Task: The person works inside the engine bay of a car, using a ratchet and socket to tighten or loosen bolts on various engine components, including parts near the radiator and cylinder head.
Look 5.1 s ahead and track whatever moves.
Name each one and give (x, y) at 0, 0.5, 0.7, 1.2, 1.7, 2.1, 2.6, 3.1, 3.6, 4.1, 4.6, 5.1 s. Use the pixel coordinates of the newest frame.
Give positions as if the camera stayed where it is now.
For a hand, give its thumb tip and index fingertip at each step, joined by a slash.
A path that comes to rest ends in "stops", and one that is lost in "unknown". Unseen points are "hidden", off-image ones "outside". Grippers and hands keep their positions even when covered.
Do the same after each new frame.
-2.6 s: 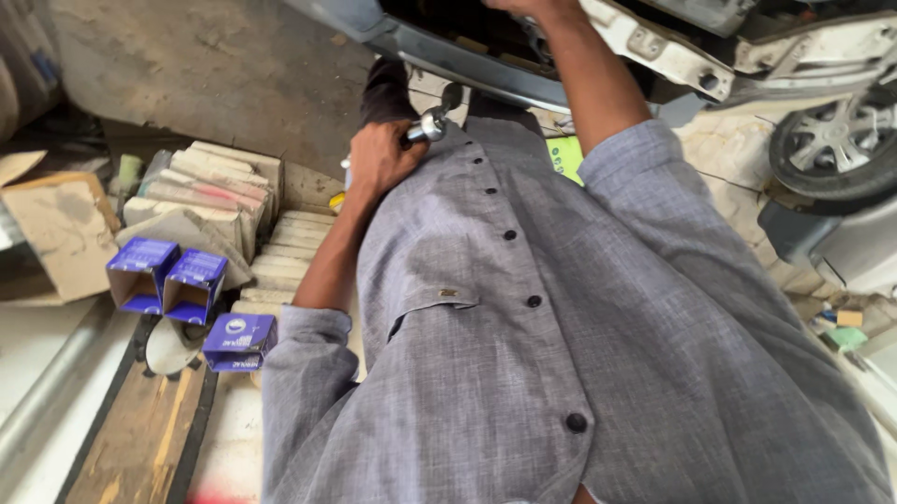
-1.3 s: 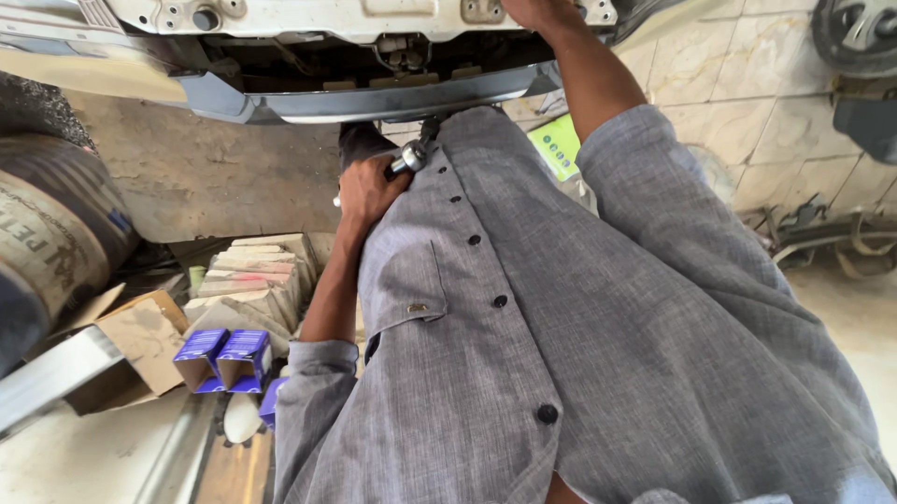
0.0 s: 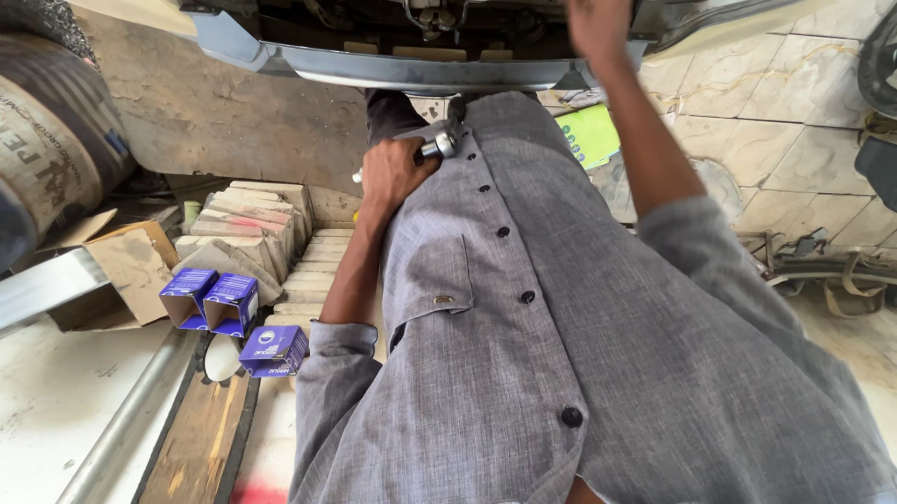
chrome ratchet wrench with black grip and socket extension: (443, 141) (467, 111) (480, 84) (496, 90) (580, 42) (732, 69) (844, 39) outside outside outside outside outside
left hand: (434, 159)/(419, 156) (433, 141)/(421, 139) (444, 107)/(443, 88) (448, 87)/(439, 69) (453, 122)/(433, 87) (448, 152)/(444, 138) (441, 147)/(439, 134) (516, 136)/(513, 124) (523, 142)/(520, 132) (531, 150)/(527, 140) (530, 143)/(526, 133) (531, 140)/(526, 130)
right hand: outside (483, 120)/(496, 103) (496, 102)/(515, 88) (516, 108)/(536, 101) (562, 103)/(568, 99) (668, 114)/(673, 133) (769, 80)/(775, 96) outside/(847, 11) outside outside outside outside

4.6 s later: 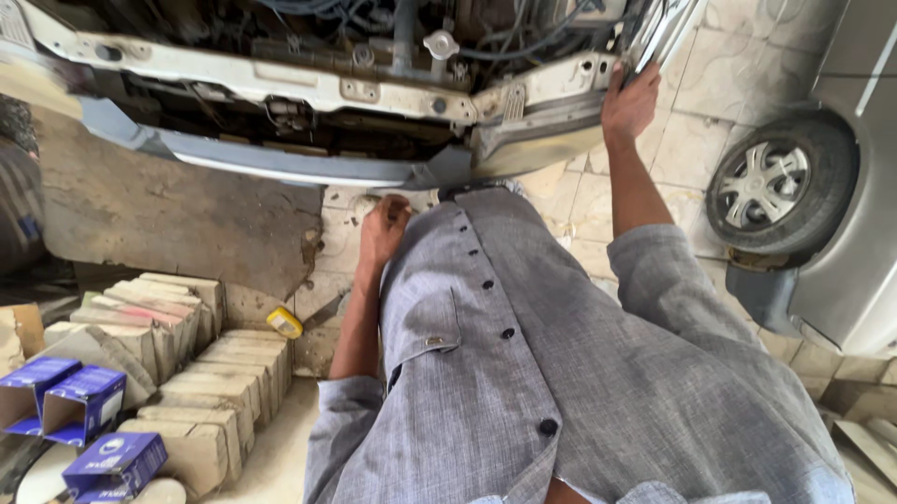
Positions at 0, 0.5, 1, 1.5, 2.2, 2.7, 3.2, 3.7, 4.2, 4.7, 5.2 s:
chrome ratchet wrench with black grip and socket extension: (650, 45) (656, 39) (655, 28) (621, 26) (617, 48) (624, 65) (626, 56) (615, 58) (592, 60) (602, 62) (610, 78)
left hand: (406, 208)/(403, 201) (404, 203)/(402, 197) (402, 201)/(399, 195) (367, 209)/(365, 203) (207, 28)/(196, 21) (215, 5)/(212, 12) (215, 8)/(216, 30) (211, 12)/(212, 36) (205, 19)/(205, 31) (213, 27)/(209, 42) (205, 24)/(204, 33)
right hand: (617, 64)/(650, 61) (622, 66)/(657, 58) (616, 56)/(649, 47) (584, 44)/(630, 34) (567, 71)/(625, 53) (584, 83)/(635, 62) (578, 87)/(633, 66) (574, 88)/(621, 60) (567, 79)/(610, 49) (579, 44)/(585, 39) (604, 63)/(618, 65)

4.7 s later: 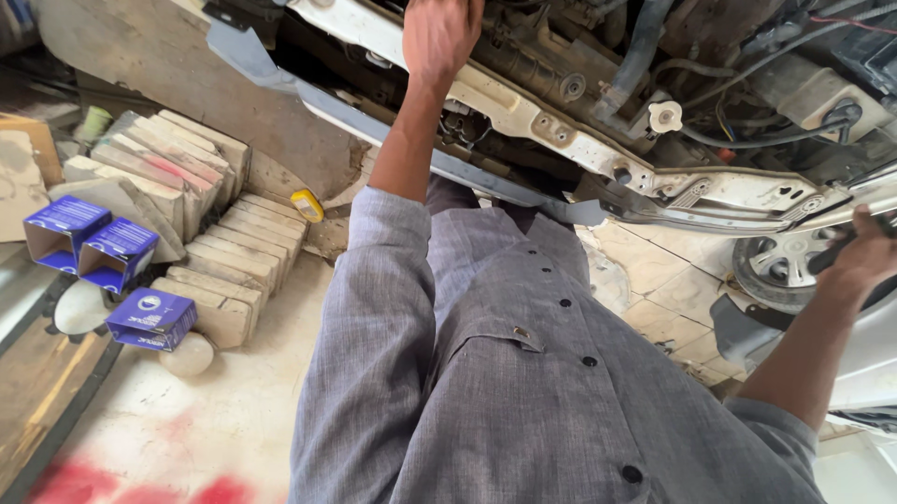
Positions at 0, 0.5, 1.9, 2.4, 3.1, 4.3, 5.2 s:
chrome ratchet wrench with black grip and socket extension: (866, 238) (869, 277) outside outside outside outside outside
left hand: outside/(462, 3) outside outside outside outside outside/(501, 10) outside
right hand: (858, 203)/(867, 198) (877, 260)/(889, 273) outside outside outside (633, 0)/outside outside

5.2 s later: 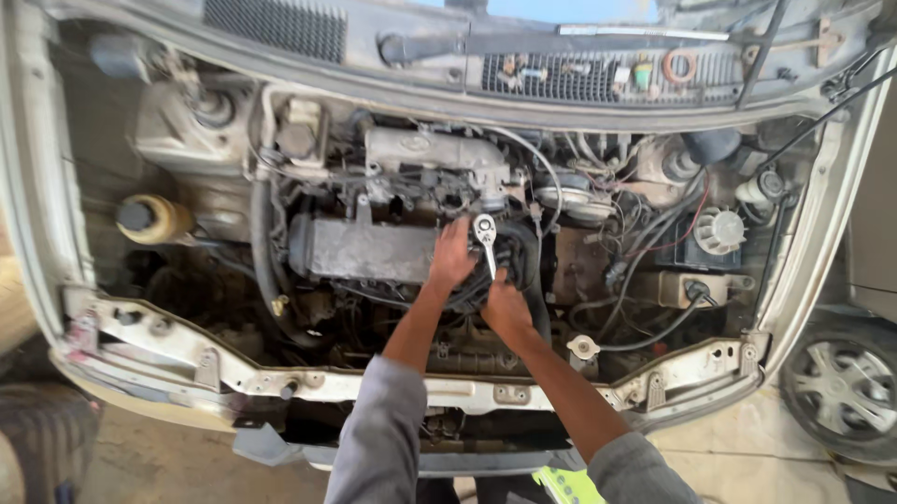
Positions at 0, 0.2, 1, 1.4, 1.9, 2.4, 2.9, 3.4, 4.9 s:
chrome ratchet wrench with black grip and socket extension: (491, 259) (491, 260) (509, 242) (472, 265) (520, 249) (470, 276) (515, 258) (496, 273) (484, 266)
left hand: (474, 251)/(466, 218) (498, 222)/(489, 221) (486, 227)/(482, 220) (466, 214)/(482, 224) (486, 232)/(485, 229) (480, 231)/(480, 235) (484, 234)/(485, 233) (483, 236)/(480, 234) (490, 216)/(476, 227)
right hand: (491, 303)/(503, 274) (492, 306)/(502, 277) (542, 271)/(529, 242) (464, 316)/(479, 278) (560, 278)/(558, 247) (456, 349)/(480, 314) (553, 296)/(557, 268) (512, 326)/(525, 296) (494, 321)/(509, 288)

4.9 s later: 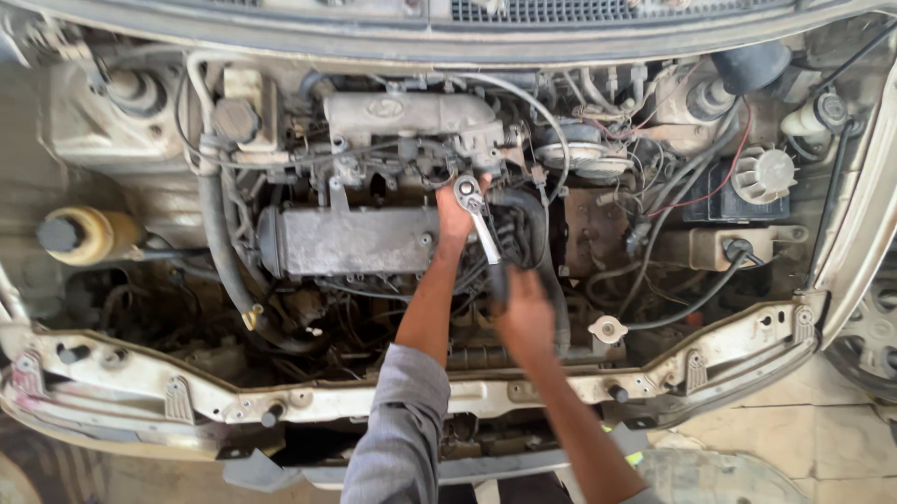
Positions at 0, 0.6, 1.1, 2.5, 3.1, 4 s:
chrome ratchet wrench with black grip and socket extension: (485, 238) (523, 199) (465, 241) (515, 208) (476, 248) (499, 261)
left hand: (487, 177)/(472, 192) (480, 180)/(480, 180) (479, 184)/(469, 193) (475, 190)/(474, 191) (467, 184)/(470, 195) (463, 242)/(462, 234)
right hand: (500, 301)/(515, 263) (583, 234)/(581, 196) (461, 322)/(488, 278) (574, 242)/(571, 208) (477, 311)/(495, 271) (506, 282)/(523, 270)

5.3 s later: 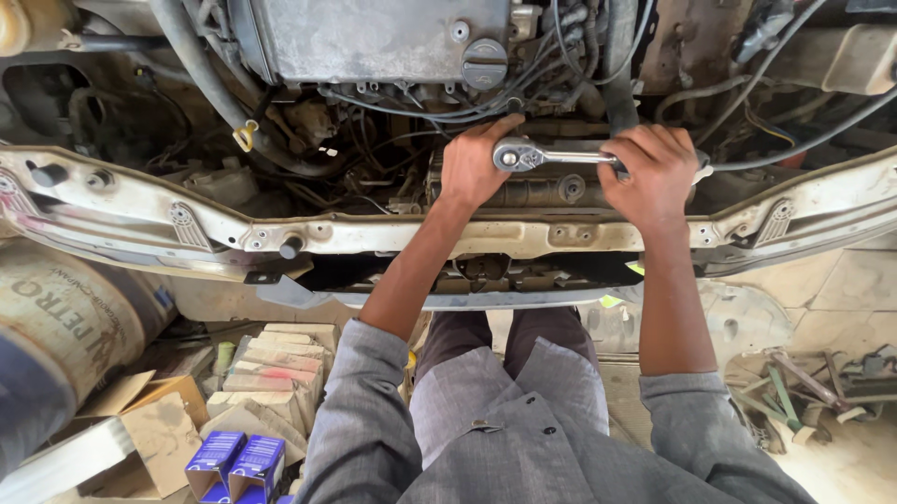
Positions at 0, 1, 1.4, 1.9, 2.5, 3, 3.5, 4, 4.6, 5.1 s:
chrome ratchet wrench with black grip and socket extension: (577, 157) (566, 136) (567, 95) (525, 160) (558, 154) (583, 146) (585, 147) (576, 143) (587, 105) (588, 106)
left hand: (521, 142)/(519, 118) (505, 136)/(507, 101) (527, 105)/(526, 92) (533, 87)/(503, 104) (536, 106)/(513, 105) (521, 144)/(517, 114) (517, 145)/(513, 122) (521, 123)/(513, 111) (539, 131)/(530, 121) (537, 128)/(517, 123)
right hand: (609, 157)/(609, 152) (581, 149)/(582, 116) (591, 94)/(584, 76) (524, 210)/(546, 180) (580, 193)/(587, 158) (625, 166)/(612, 136) (629, 164)/(613, 136) (616, 168)/(606, 138) (638, 99)/(613, 89) (788, 25)/(747, 39)

